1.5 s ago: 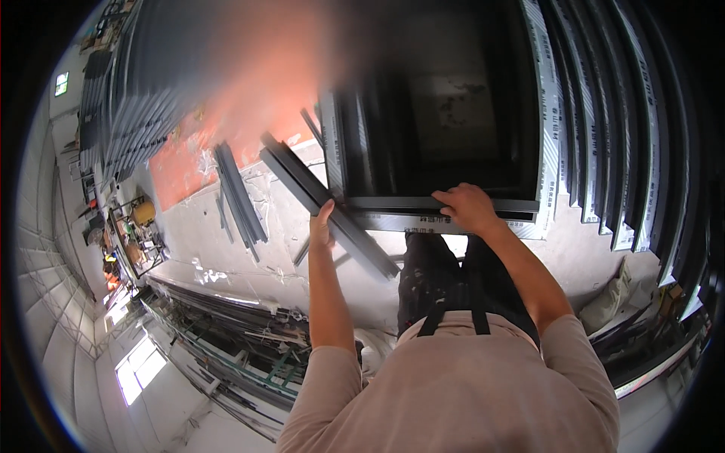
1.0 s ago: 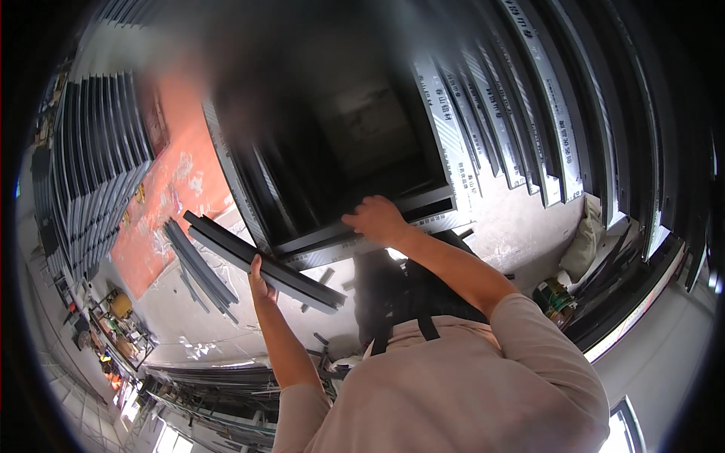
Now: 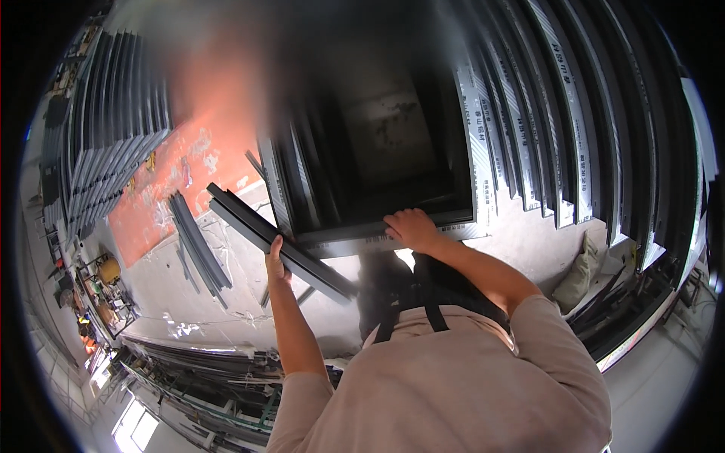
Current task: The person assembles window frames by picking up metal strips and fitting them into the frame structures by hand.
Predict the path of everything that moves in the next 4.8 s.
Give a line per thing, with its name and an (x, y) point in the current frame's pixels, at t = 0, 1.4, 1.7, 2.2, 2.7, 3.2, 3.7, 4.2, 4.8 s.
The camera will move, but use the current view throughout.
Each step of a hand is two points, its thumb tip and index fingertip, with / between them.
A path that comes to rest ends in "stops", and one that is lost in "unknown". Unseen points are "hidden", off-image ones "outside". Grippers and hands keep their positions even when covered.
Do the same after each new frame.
bundle of dark grey metal strips: (280, 246) (284, 248) (284, 250) (286, 249) (284, 250) (282, 249) (283, 248) (279, 246) (284, 187)
dark grey metal strip: (383, 228) (385, 225) (383, 224) (386, 227) (382, 227) (384, 227) (388, 227) (392, 229) (395, 148)
window frame with printed protective film: (368, 130) (368, 130) (368, 130) (368, 130) (368, 130) (368, 130) (368, 130) (367, 122) (372, 68)
left hand: (279, 239)/(280, 235) (280, 239)/(284, 235) (281, 240)/(284, 236) (282, 240)/(284, 236) (281, 240)/(284, 237) (281, 239)/(283, 236) (281, 240)/(283, 237) (279, 238)/(282, 234) (303, 189)/(296, 183)
right hand: (388, 239)/(388, 222) (396, 222)/(395, 219) (394, 225)/(403, 223) (391, 231)/(406, 223) (394, 226)/(394, 224) (393, 228)/(391, 222) (396, 241)/(395, 218) (412, 234)/(396, 215) (412, 166)/(402, 135)

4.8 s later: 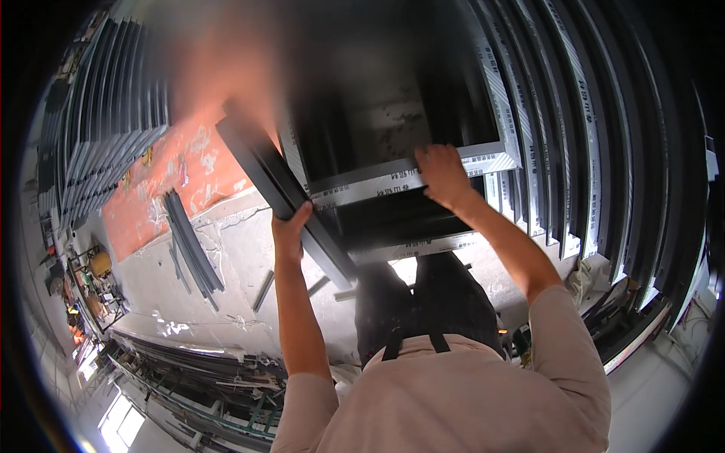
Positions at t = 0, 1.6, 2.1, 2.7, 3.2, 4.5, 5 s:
bundle of dark grey metal strips: (288, 199) (442, 127) (447, 123) (439, 145) stops
dark grey metal strip: hidden (464, 170) (516, 192) (451, 214) (400, 247) (410, 236) (403, 238)
left hand: (309, 205)/(301, 197) (467, 148)/(432, 119) (472, 138)/(443, 104) (451, 247)/(433, 228) (401, 250)/(407, 237) (381, 249)/(378, 237) (379, 258)/(375, 230)
right hand: (422, 186)/(414, 154) (456, 187)/(460, 195) (498, 242)/(508, 234) (436, 277)/(441, 256) (429, 247)/(426, 233) (434, 233)/(435, 224) (429, 250)/(427, 225)

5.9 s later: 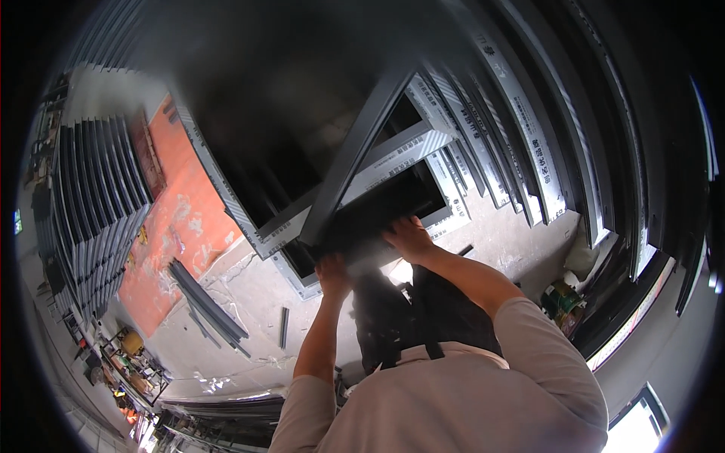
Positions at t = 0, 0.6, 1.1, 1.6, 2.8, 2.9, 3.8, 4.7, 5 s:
bundle of dark grey metal strips: (355, 153) (355, 153) (355, 153) (371, 146) (299, 292) (298, 306) (260, 286) (266, 332) (274, 348)
dark grey metal strip: (369, 247) (374, 246) (376, 248) (378, 248) (380, 226) (370, 213) (310, 243) hidden hidden
left hand: (355, 272)/(338, 253) (350, 250)/(345, 258) (335, 165)/(290, 146) (393, 152)/(371, 135) (318, 311)/(321, 292) (308, 327)/(317, 306) (262, 282)/(271, 270) (223, 332)/(235, 310) (236, 351)/(250, 331)
right hand: (398, 246)/(387, 236) (386, 243)/(404, 236) (391, 244)/(404, 232) (388, 245)/(401, 234) (386, 223)/(400, 209) (375, 212)/(388, 195) (362, 284)/(370, 266) (307, 238)/(314, 228) (325, 174)/(342, 168)

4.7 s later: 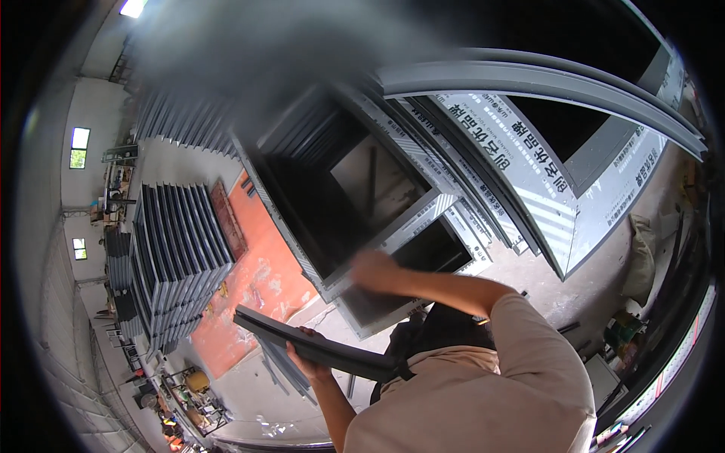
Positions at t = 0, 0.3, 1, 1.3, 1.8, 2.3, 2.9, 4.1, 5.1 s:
bundle of dark grey metal strips: (319, 349) (325, 363) (332, 375) (332, 368) (317, 324) (305, 306) (296, 260) (507, 106) (534, 93)
dark grey metal strip: (385, 234) (379, 240) (382, 243) (364, 229) (304, 311) hidden hidden hidden hidden
left hand: (286, 343)/(298, 330) (294, 361)/(308, 349) (308, 376)/(319, 363) (307, 371)/(319, 357) (303, 327)/(315, 311) (314, 306)/(323, 297) (320, 282)/(327, 259) (496, 156)/(484, 87) (494, 156)/(473, 1)
right hand: (356, 282)/(362, 276) (373, 237)/(387, 232) (380, 239)/(401, 231) (378, 231)/(388, 218) (333, 319)/(326, 302) (364, 339)/(345, 301) (372, 318)/(360, 265) (637, 239)/(651, 132) unknown

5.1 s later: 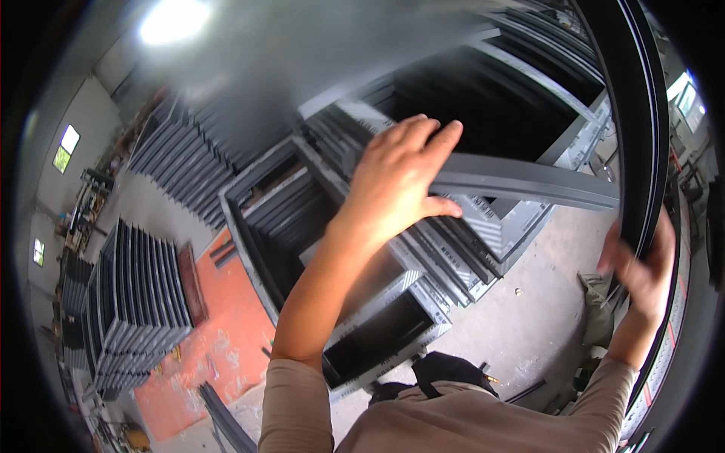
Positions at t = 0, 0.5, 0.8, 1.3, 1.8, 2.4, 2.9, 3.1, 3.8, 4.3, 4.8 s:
bundle of dark grey metal strips: (481, 178) (477, 162) stops
dark grey metal strip: (640, 130) (419, 350) (401, 358) (391, 367) (390, 367) (386, 368) (382, 367) (386, 365) (386, 364) (386, 358) (442, 342)
left hand: (456, 204)/(452, 127) (357, 356)/(345, 345) (382, 371)/(372, 366) (371, 374)/(365, 368) (369, 373)/(364, 369) (368, 376)/(363, 371) (363, 374)/(358, 366) (368, 369)/(363, 365) (367, 364)/(366, 365) (363, 366)/(355, 364) (376, 357)/(365, 349)
right hand: (609, 254)/(617, 197) (401, 360)/(398, 347) (391, 365)/(384, 355) (385, 369)/(381, 361) (395, 354)/(402, 352) (394, 355)/(398, 355) (392, 356)/(395, 354) (394, 355)/(400, 351) (386, 354)/(401, 351) (388, 348)/(400, 341) (424, 353)/(411, 345)

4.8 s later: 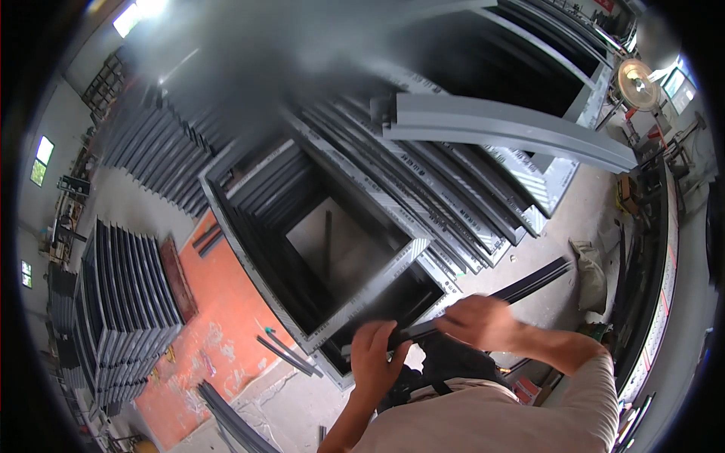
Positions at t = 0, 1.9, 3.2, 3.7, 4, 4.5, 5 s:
dark grey metal strip: hidden (417, 342) (395, 339) (411, 374) (411, 386) (377, 373) (384, 344)
left hand: (404, 339)/(391, 332) (377, 395)/(376, 389) (387, 352)/(383, 347) (390, 393)/(386, 390) (380, 414)/(374, 412) (343, 407)/(339, 402) (364, 361)/(358, 356)
right hand: (457, 328)/(444, 321) (425, 424)/(426, 421) (387, 391)/(383, 390) (385, 405)/(386, 403) (430, 405)/(436, 396) (371, 392)/(362, 376) (397, 337)/(399, 330)

